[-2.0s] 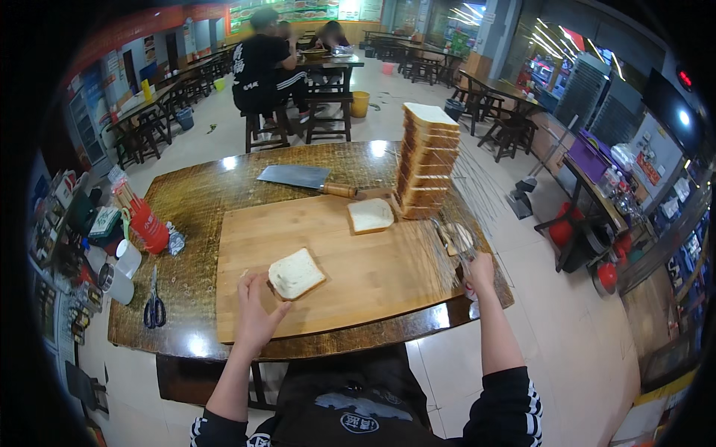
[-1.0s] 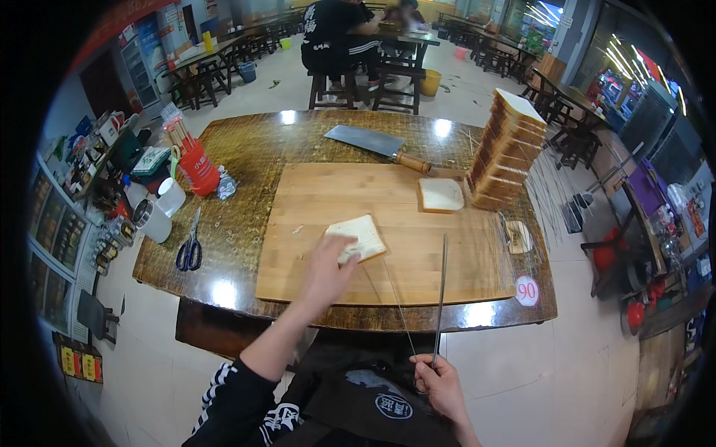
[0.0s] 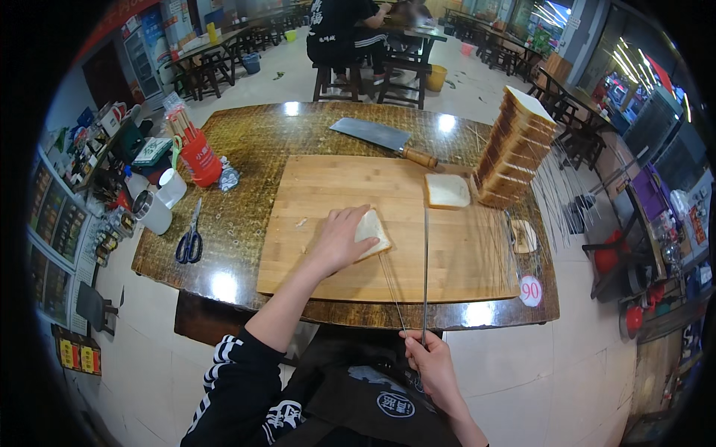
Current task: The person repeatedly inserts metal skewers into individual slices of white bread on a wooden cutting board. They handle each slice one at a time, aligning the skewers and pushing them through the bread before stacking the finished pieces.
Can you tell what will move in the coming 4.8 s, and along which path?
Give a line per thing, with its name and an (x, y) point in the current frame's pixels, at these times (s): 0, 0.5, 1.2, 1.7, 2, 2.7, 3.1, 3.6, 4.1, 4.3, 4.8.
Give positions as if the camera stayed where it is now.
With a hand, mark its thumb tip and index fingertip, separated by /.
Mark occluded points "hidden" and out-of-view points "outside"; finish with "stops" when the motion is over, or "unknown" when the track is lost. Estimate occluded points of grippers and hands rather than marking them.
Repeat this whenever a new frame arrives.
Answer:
white bread slice: (368, 234) (374, 257) (374, 257) (370, 257) (358, 253) (358, 253) (358, 253) (358, 263) stops
bunch of metal skewers: (425, 291) (429, 305) (414, 270) (410, 267) (408, 285) (439, 310) (435, 340) (426, 334) stops
left hand: (374, 242)/(364, 206) (378, 269)/(369, 225) (378, 271)/(368, 220) (377, 257)/(363, 219) (392, 251)/(393, 255) (386, 269)/(388, 272) (336, 250)/(329, 233) (350, 271)/(339, 238) stops
right hand: (407, 341)/(400, 336) (413, 360)/(405, 356) (402, 327)/(399, 323) (414, 319)/(414, 321) (419, 339)/(412, 339) (438, 372)/(437, 366) (445, 391)/(445, 387) stops

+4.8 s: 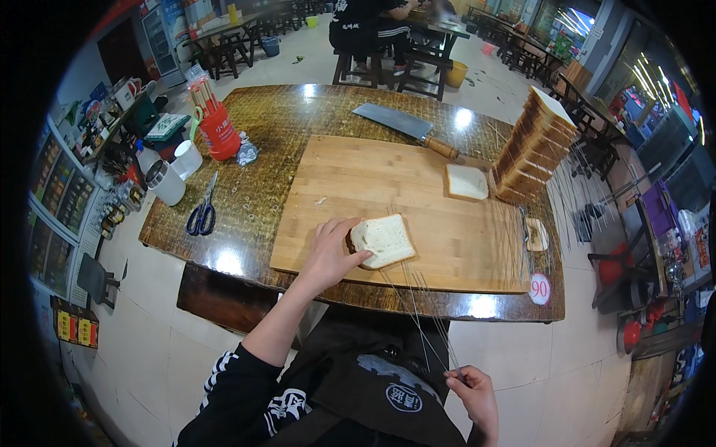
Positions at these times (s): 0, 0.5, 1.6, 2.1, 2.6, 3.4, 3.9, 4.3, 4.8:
white bread slice: (383, 241) (383, 241) (382, 238) (381, 238) (384, 240) (553, 82) (558, 104) stops
bread slice with one browned side: (467, 182) (467, 182) (467, 182) (467, 182) (467, 182) (467, 182) (473, 186) (466, 187) (381, 234)
bunch of metal skewers: (439, 323) (432, 314) (404, 278) (395, 274) (392, 274) (585, 156) (580, 151) (575, 218) (457, 293)
left hand: (366, 255)/(356, 220) (366, 256)/(357, 221) (369, 254)/(347, 208) (368, 255)/(347, 207) (375, 264)/(360, 217) (388, 240)/(390, 216) (464, 206)/(468, 175) (469, 207)/(473, 164) (369, 261)/(361, 218)
right hand: (447, 380)/(448, 376) (439, 373)/(440, 368) (420, 337)/(422, 330) (415, 329)/(418, 321) (413, 330)/(417, 322) (593, 206)/(598, 189) (591, 179)/(595, 173) (584, 278)/(580, 273) (454, 351)/(448, 348)

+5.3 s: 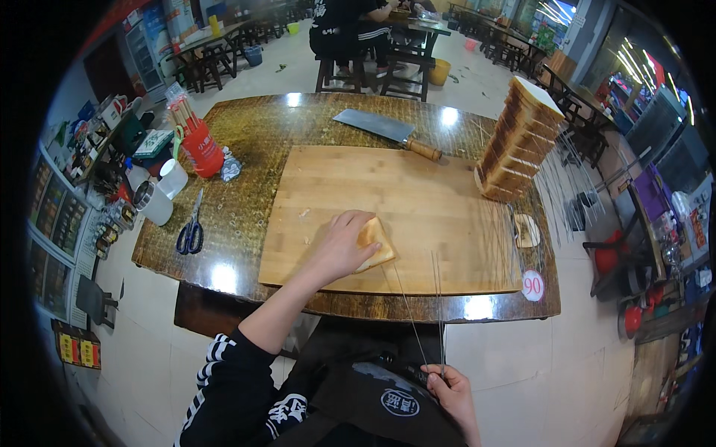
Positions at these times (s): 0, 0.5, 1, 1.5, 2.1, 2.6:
bunch of metal skewers: (440, 316) (431, 316) (427, 299) (413, 266) (395, 273) (406, 307)
left hand: (376, 245)/(369, 215) (376, 249)/(367, 215) (375, 251)/(364, 212) (378, 253)/(365, 209) (379, 242)/(378, 246) (375, 258)/(377, 263)
right hand: (429, 376)/(421, 369) (423, 374)/(416, 365) (422, 360)/(414, 353) (409, 326)/(403, 320) (419, 329)/(414, 318) (432, 355)/(428, 347)

